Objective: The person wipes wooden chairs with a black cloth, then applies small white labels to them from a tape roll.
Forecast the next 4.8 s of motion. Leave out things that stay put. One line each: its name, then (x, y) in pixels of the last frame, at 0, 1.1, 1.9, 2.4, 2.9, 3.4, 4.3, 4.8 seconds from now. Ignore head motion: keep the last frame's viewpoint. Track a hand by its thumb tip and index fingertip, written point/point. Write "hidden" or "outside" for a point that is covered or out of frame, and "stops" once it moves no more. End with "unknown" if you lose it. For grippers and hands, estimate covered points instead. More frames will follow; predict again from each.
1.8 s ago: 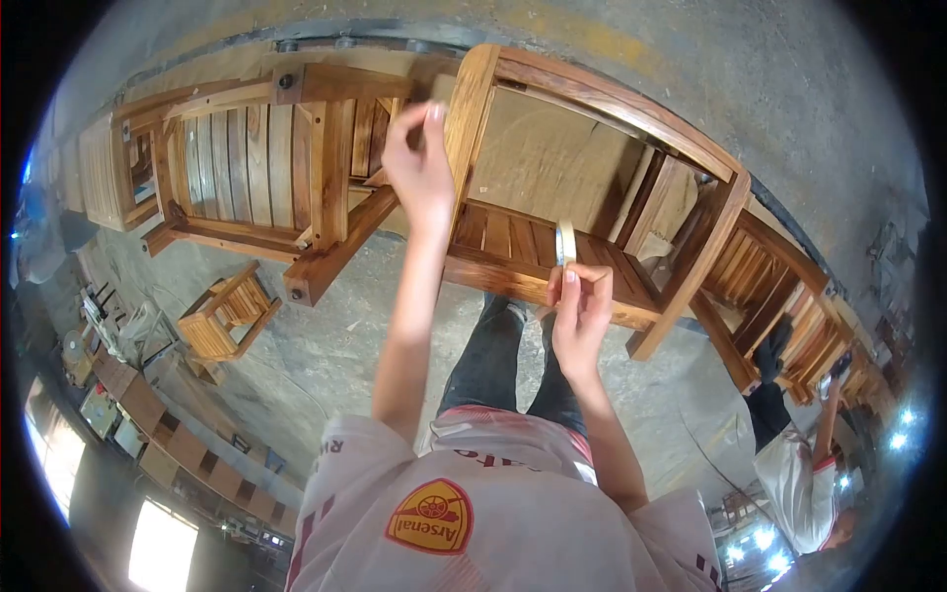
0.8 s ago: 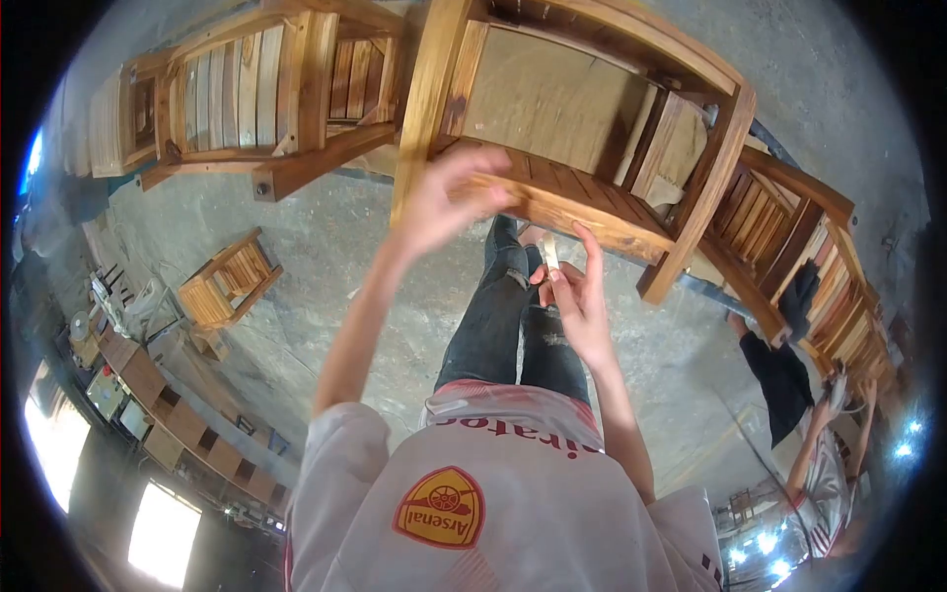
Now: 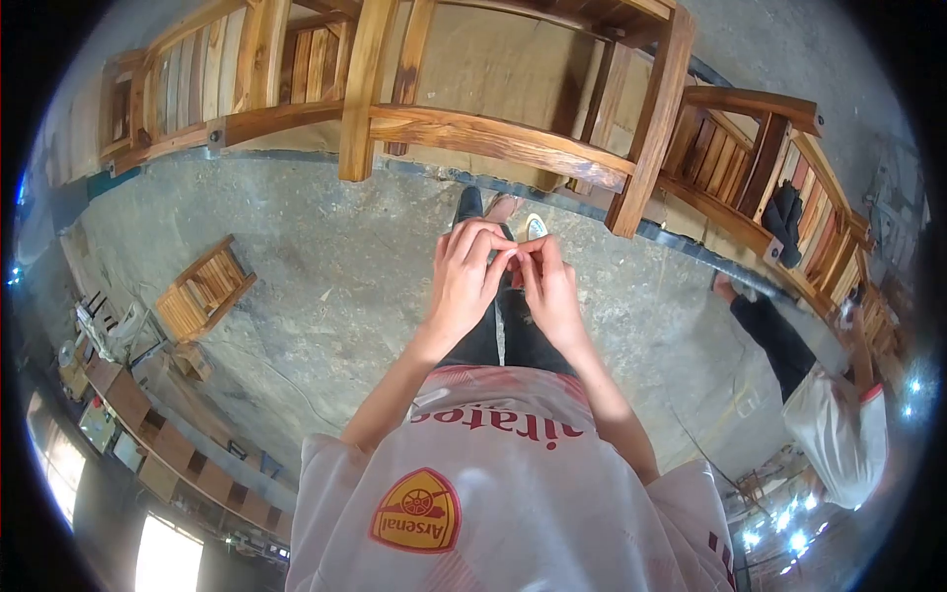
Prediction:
slatted wooden side table: (511, 74) (511, 74) (511, 74) (518, 62) (558, 96) (572, 62) (579, 68) (590, 92)
roll of white tape: (536, 231) (561, 274) (481, 94) (354, 69) (531, 76) (653, 85) (782, 159) (863, 240)
small white tape label: (516, 249) (375, 127) (385, 130) hidden hidden hidden hidden hidden
left hand: (508, 251)/(505, 244) (375, 125)/(373, 132) (416, 175)/(416, 186) (312, 205)/(320, 210) (395, 32)/(425, 55) outside/(405, 41) (550, 3)/outside unknown
right hand: (523, 255)/(524, 248) (554, 296)/(553, 297) (473, 100)/(488, 86) (355, 49)/(405, 38) (566, 22)/(602, 61) (753, 66)/(685, 61) (786, 206)/(807, 205) (849, 242)/(886, 206)

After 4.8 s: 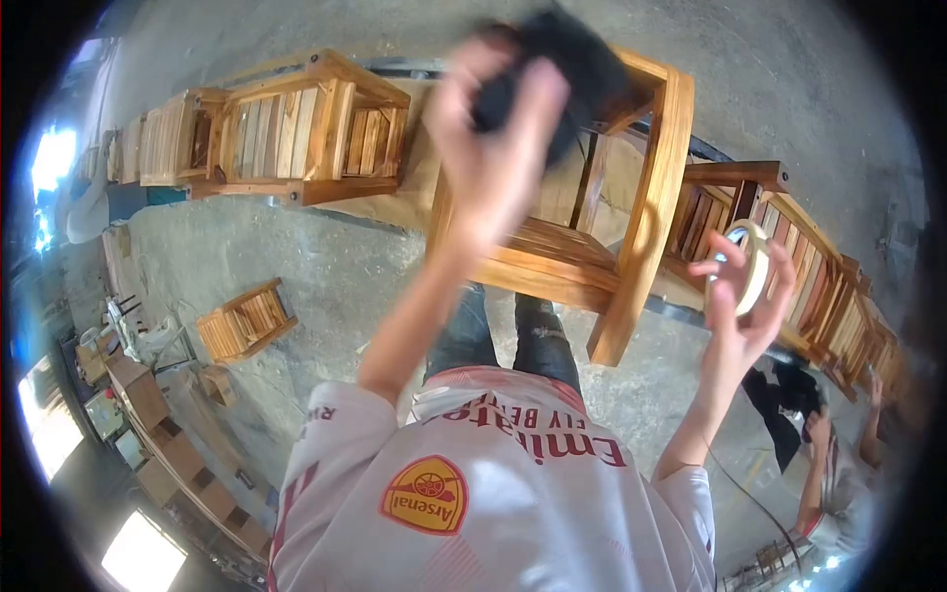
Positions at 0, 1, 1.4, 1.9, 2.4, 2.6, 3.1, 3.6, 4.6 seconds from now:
roll of white tape: (737, 269) (642, 454) hidden hidden hidden hidden hidden hidden (762, 574)
black cloth: (550, 81) (420, 268) (453, 249) (454, 247) (452, 253) (454, 251) (450, 251) (446, 248) (466, 250)
left hand: (549, 73)/(512, 52) (415, 290)/(405, 265) (460, 273)/(445, 251) (456, 270)/(439, 250) (458, 277)/(441, 256) (458, 272)/(441, 252) (455, 274)/(440, 255) (451, 270)/(435, 252) (473, 275)/(461, 262)
right hand: (716, 273)/(767, 237) (648, 459)/(686, 446) unknown

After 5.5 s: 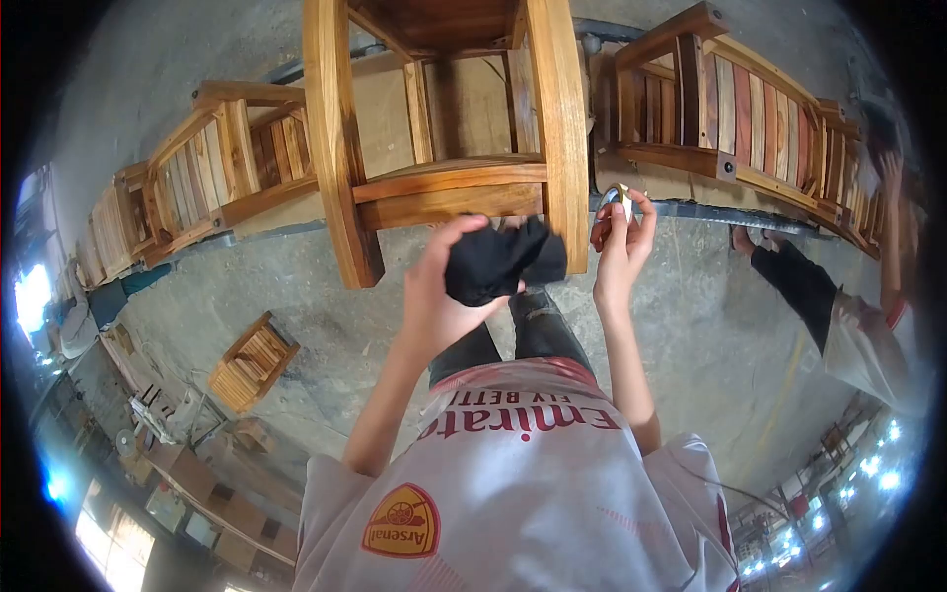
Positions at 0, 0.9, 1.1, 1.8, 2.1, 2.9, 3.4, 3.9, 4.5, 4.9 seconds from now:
roll of white tape: (616, 210) (607, 200) (607, 199) (609, 194) (609, 195) (610, 212) (688, 258) (664, 276) (599, 321) (667, 334)
black cloth: (500, 260) (522, 171) (596, 191) (347, 43) (370, 258) outside (551, 249) (732, 127) stops
left hand: (510, 280)/(479, 221) (525, 213)/(519, 181) (573, 238)/(566, 203) (311, 62)/(297, 65) (345, 265)/(331, 266) outside (611, 302)/(619, 276) (779, 284)/(789, 242) (571, 343)/(567, 318) (617, 362)/(608, 352)
right hand: (618, 204)/(625, 193) (621, 200)/(624, 189) (631, 201)/(635, 190) (615, 191)/(620, 178) (615, 196)/(618, 181) (632, 206)/(631, 194) (706, 252)/(708, 242) (723, 276)/(728, 252) (582, 346)/(587, 285) (632, 356)/(641, 337)

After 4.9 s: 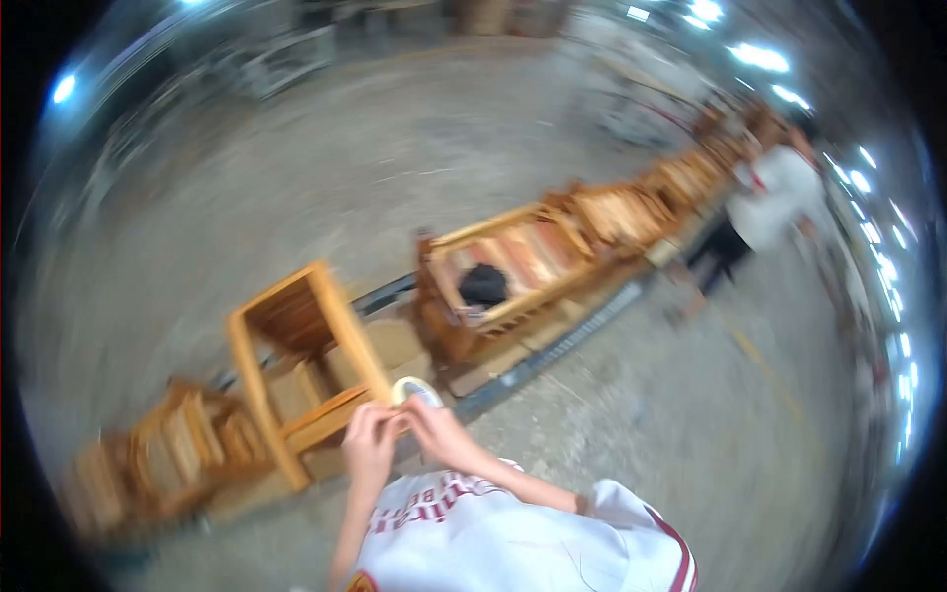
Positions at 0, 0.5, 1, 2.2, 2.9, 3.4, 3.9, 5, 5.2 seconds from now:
slatted wooden side table: (311, 370) (311, 370) (311, 370) (311, 370) (311, 370) (311, 370) (311, 370) (269, 396) (303, 397)
roll of white tape: (416, 397) (448, 393) (444, 396) (433, 389) (427, 391) (388, 384) (314, 325) (284, 356) (322, 357)
left hand: (398, 420)/(390, 418) (421, 407)/(415, 407) (313, 374)/(317, 372) (352, 356)/(347, 360) (357, 362)/(347, 363) (357, 354)/(353, 361) (358, 382)/(359, 383) (269, 376)/(288, 380) (257, 382)/(268, 383)
right hand: (407, 416)/(404, 405) (434, 410)/(436, 403) (445, 414)/(445, 413) (429, 404)/(430, 402) (429, 403)/(431, 401) (398, 394)/(400, 394) (311, 327)/(314, 315) (287, 316)/(288, 338) (331, 321)/(326, 345)

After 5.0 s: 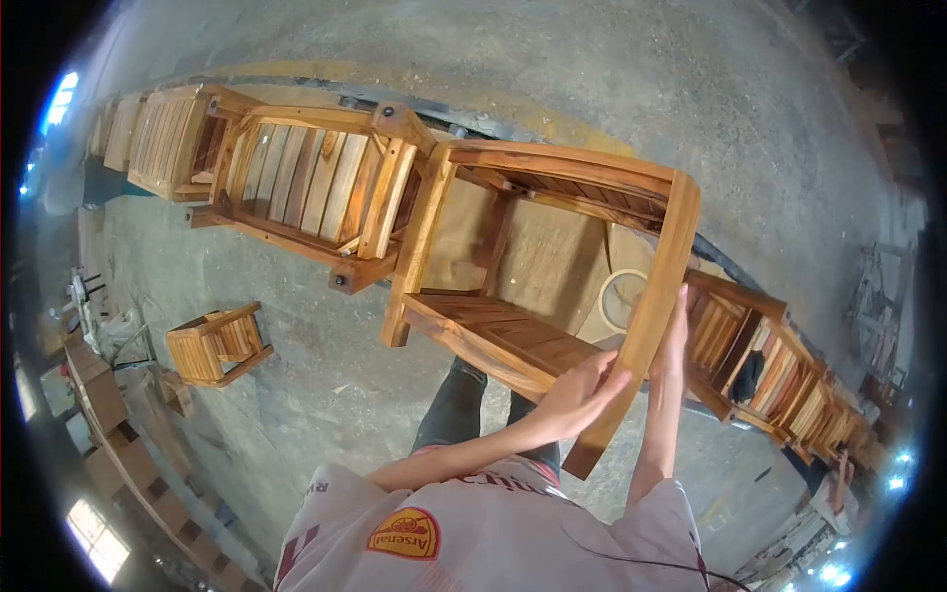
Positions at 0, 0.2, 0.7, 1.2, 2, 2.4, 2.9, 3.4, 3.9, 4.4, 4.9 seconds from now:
slatted wooden side table: (540, 281) (555, 293) (578, 292) (568, 288) (555, 319) stops
roll of white tape: (627, 300) (639, 319) (662, 317) (671, 332) (489, 404) (489, 409) (518, 422) (553, 433) (616, 453) (660, 446) (661, 434)
small white tape label: hidden hidden hidden hidden hidden hidden hidden (548, 427) (626, 352) hidden hidden
left hand: (622, 367)/(614, 354) (570, 298)/(570, 294) (457, 211)/(458, 221) (510, 167)/(475, 162) (490, 406)/(490, 396) (488, 411)/(486, 407) (514, 419)/(515, 416) (553, 432)/(553, 428) (632, 364)/(629, 355) (644, 420)/(667, 400) (695, 307)/(709, 280)
right hand: (688, 286)/(652, 288) (690, 311)/(655, 314) (690, 313)/(678, 301) (689, 320)/(691, 317) (488, 412)/(486, 397) (486, 418)/(486, 401) (516, 425)/(517, 423) (555, 436)/(555, 436) (612, 461)/(610, 463) (660, 452)/(657, 451) (665, 438)/(661, 438)

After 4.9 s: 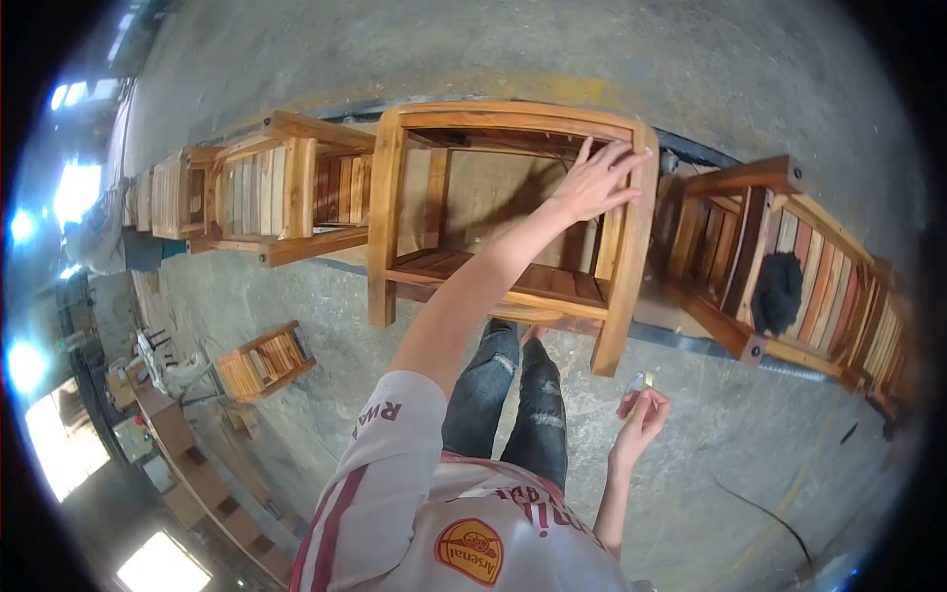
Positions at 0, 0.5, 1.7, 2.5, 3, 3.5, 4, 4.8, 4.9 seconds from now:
slatted wooden side table: (511, 222) (511, 222) (496, 206) (473, 78) (483, 204) (473, 201) stops
roll of white tape: (642, 386) (624, 301) hidden hidden hidden (655, 353) (623, 379) (538, 394) (543, 393)
left hand: (640, 193)/(647, 151) (459, 143)/(449, 106) (407, 118)/(388, 104) (287, 99)/(306, 94) (278, 231)/(324, 230) (527, 76)/(505, 32) (598, 356)/(625, 315) (523, 418)/(525, 407) (522, 428)/(520, 419)
right hand: (648, 392)/(644, 393) (641, 301)/(638, 306) (669, 205)/(676, 212) (701, 157)/(699, 150) (661, 316)/(652, 303) (670, 354)/(675, 348) (633, 397)/(642, 380) (533, 420)/(547, 388) (542, 418)/(550, 395)

